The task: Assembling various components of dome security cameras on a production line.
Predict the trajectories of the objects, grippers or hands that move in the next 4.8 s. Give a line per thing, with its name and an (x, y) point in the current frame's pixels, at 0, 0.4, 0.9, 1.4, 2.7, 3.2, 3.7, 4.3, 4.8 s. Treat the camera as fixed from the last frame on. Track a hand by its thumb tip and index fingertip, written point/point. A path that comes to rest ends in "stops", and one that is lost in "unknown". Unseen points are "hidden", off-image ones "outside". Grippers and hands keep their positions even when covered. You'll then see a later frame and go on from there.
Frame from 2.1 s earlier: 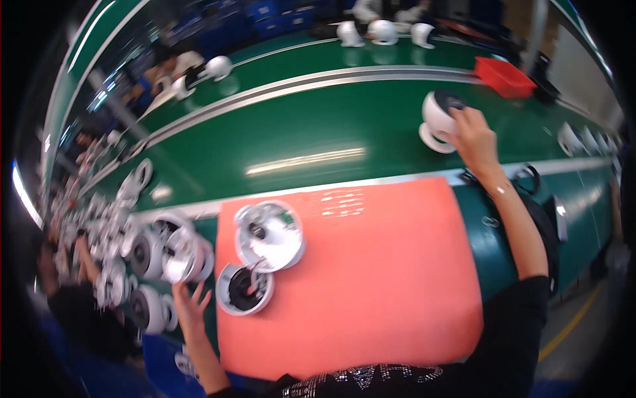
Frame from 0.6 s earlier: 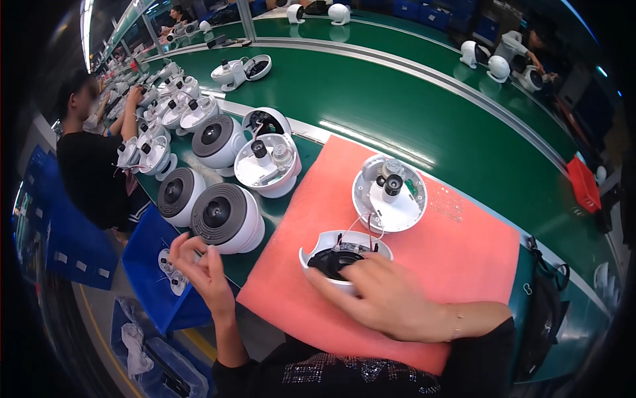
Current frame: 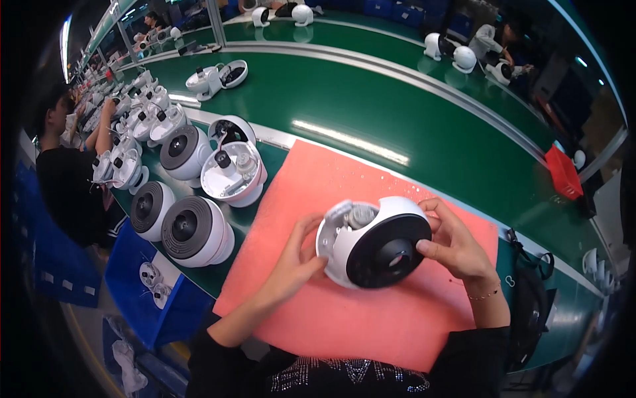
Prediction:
white dome camera with wired black cover: (374, 243) (362, 274) (359, 273) (357, 267) (371, 211) (379, 239) (398, 266) (386, 280) (375, 301)
left hand: (326, 260)/(320, 216) (334, 296)/(319, 280) (332, 286)/(301, 285) (333, 281)/(299, 287) (368, 277)/(340, 191) (348, 222)/(361, 249) (375, 313)/(347, 249) (363, 335)/(344, 279) (349, 351)/(344, 313)
right hand: (414, 247)/(413, 213) (391, 272)/(388, 246) (380, 247)/(400, 249) (371, 267)/(378, 242) (381, 264)/(403, 179) (379, 295)/(375, 210) (397, 321)/(385, 240) (390, 335)/(381, 251) (368, 346)/(353, 293)

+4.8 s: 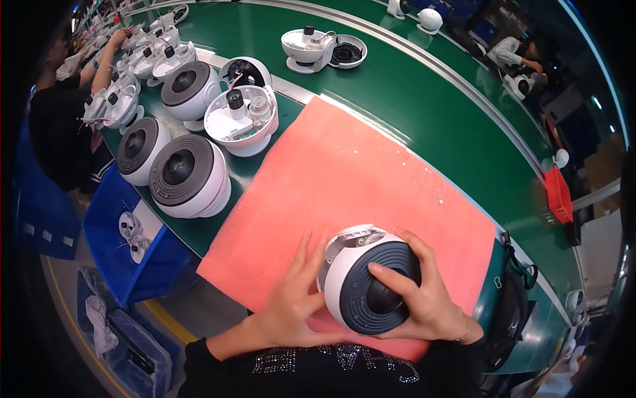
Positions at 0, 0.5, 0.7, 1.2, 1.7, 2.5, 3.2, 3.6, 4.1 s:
white dome camera with wired black cover: (370, 280) (364, 277) (362, 277) (363, 277) (362, 273) (360, 274) (411, 140) (424, 105) (485, 139)
white dome camera with wired black cover: (315, 50) (315, 50) (315, 50) (315, 50) (315, 50) (315, 50) (315, 50) (315, 50) (431, 106)
left hand: (347, 331)/(347, 289) (343, 302)/(335, 261) (341, 302)/(336, 261) (337, 300)/(325, 260) (333, 287)/(297, 266) (346, 279)/(342, 238) (350, 160)/(354, 109) (328, 79)/(359, 70) (419, 103)/(384, 95)
right hand: (370, 328)/(369, 268) (371, 332)/(375, 257) (388, 288)/(401, 244) (390, 261)/(403, 259) (391, 243)/(410, 253) (380, 265)/(377, 228) (404, 184)/(435, 106) (381, 157)/(452, 97) (503, 150)/(487, 148)

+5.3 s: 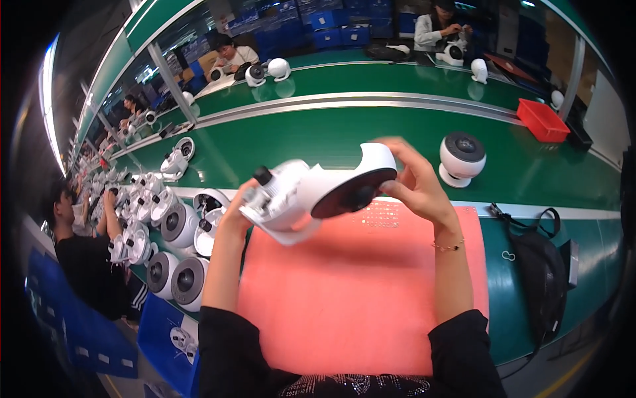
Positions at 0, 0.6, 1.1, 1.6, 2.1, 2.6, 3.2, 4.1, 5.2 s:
white dome camera with wired black cover: (308, 195) (326, 277) (319, 290) (319, 286) (308, 283) (306, 280) (288, 259) (307, 179) (471, 168)
left hand: (266, 178)/(283, 179) (310, 240)/(315, 236) (312, 313)/(298, 292) (305, 301)/(285, 303) (307, 302)/(282, 306) (304, 300)/(280, 302) (305, 297)/(273, 244) (263, 187)/(291, 173) (422, 294)/(423, 275)
right hand: (379, 187)/(377, 158) (353, 272)/(348, 248) (340, 286)/(357, 266) (331, 257)/(359, 256) (334, 311)/(303, 289) (327, 302)/(307, 267) (305, 285)/(305, 228) (311, 219)/(341, 161) (391, 179)/(404, 180)

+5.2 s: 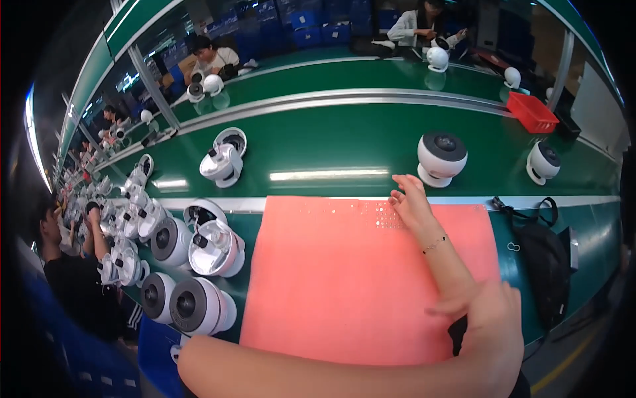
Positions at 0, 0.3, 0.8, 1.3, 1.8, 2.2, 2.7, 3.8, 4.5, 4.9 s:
white dome camera with wired black cover: (224, 160) (224, 160) (241, 160) (293, 156) (354, 190) (359, 296) (336, 309) (341, 307) (332, 294) (318, 266)
left hand: (448, 296)/(447, 277) (435, 240)/(437, 208) (234, 159)/(218, 173) (257, 165)/(259, 167) (251, 194)/(267, 189) (341, 270)/(347, 267) (313, 317)/(309, 304) (333, 335)/(306, 340) (345, 337)/(301, 280) (307, 303)/(289, 249)
right hand: (396, 178)/(406, 177) (380, 203)/(385, 187) (339, 249)/(339, 227) (359, 214)/(349, 179) (410, 185)/(411, 174) (395, 270)/(367, 243) (376, 302)/(376, 277) (354, 333)/(335, 313) (335, 318)/(333, 257) (335, 287)/(333, 202)

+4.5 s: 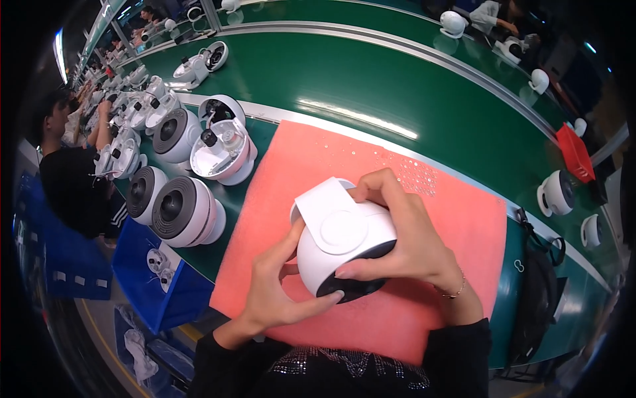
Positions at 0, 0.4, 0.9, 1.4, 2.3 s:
white dome camera with wired black cover: (344, 241) (345, 198) (331, 148) (359, 141) (460, 128)
left hand: (336, 294)/(308, 212) (309, 243)/(306, 171) (263, 144)/(301, 124) (373, 194)/(342, 109) (229, 157)/(220, 163)
right hand: (337, 272)/(357, 197) (351, 234)/(379, 133) (335, 206)/(383, 119) (367, 202)/(390, 116) (478, 127)/(466, 128)

